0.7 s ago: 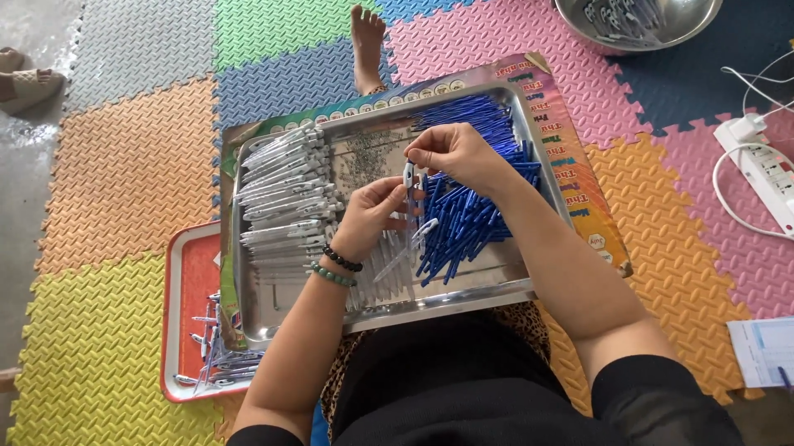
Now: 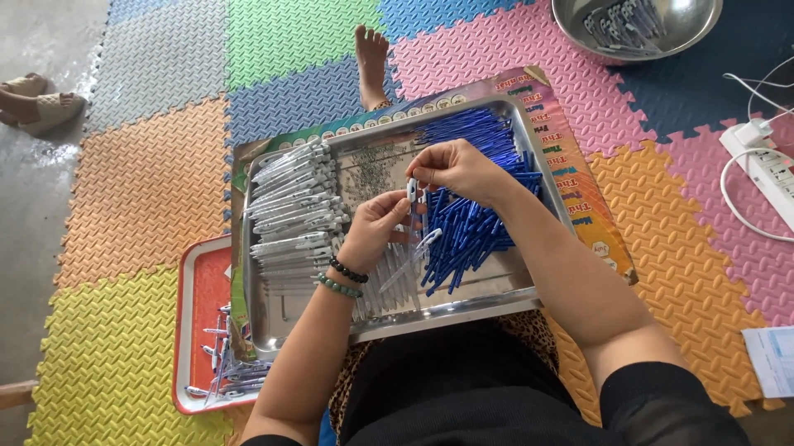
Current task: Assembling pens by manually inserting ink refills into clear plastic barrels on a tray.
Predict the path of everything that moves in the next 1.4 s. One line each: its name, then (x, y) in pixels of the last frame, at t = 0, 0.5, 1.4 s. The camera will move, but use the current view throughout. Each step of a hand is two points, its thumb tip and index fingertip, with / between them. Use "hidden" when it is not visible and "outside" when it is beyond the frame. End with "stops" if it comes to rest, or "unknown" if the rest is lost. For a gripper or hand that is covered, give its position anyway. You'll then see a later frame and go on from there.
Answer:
clear pen barrel with white clip: (412, 207) (407, 201) (378, 196)
left hand: (406, 198)/(415, 194) (400, 193)/(410, 189) (360, 183)/(350, 153)
right hand: (410, 174)/(411, 175) (408, 166)/(408, 166) (418, 185)/(426, 185)

